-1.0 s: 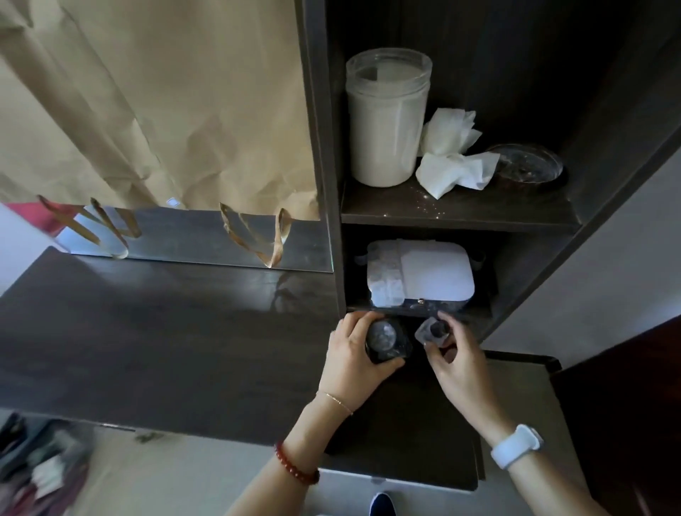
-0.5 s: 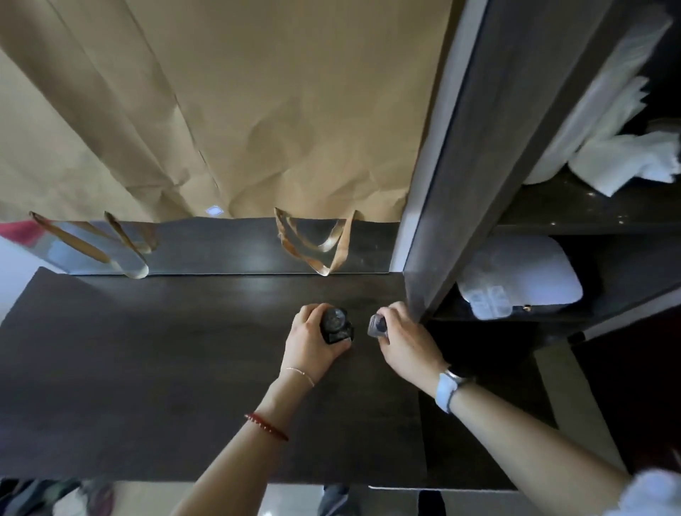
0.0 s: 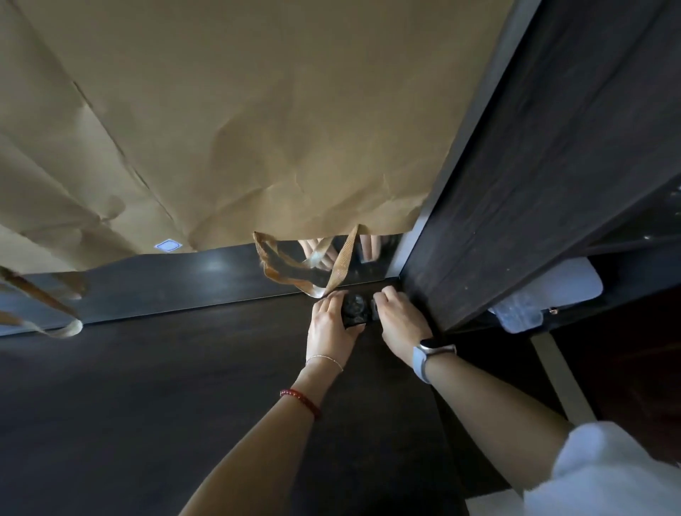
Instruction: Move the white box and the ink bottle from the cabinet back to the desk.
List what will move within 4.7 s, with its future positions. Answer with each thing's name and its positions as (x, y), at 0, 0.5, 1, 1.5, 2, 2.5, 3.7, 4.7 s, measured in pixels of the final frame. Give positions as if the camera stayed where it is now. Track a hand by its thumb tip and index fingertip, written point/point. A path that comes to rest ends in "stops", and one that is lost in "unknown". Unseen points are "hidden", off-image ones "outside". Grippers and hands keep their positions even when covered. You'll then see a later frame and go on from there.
small square glass ink bottle: (388, 325) (383, 304) stops
white box with gold clasp: (553, 285) (553, 285) (553, 285) (553, 285) (553, 285) (553, 285) (483, 445) (146, 462)
clear plastic compartment case: (516, 313) (516, 313) (513, 296) (563, 398) (500, 414) (530, 423) hidden hidden
left hand: (359, 324)/(342, 288) (363, 342)/(343, 306) (468, 329)/(447, 286) (455, 316)/(440, 286) (452, 317)/(434, 300) (484, 352)/(441, 321) (467, 489)/(404, 440) (104, 511)/(65, 475)
right hand: (394, 316)/(379, 302) (396, 349)/(392, 316) (528, 304)/(515, 329) (601, 402)/(583, 400) (530, 406)/(521, 407) (560, 376)/(550, 355) (540, 465)/(540, 433) (193, 475)/(213, 438)

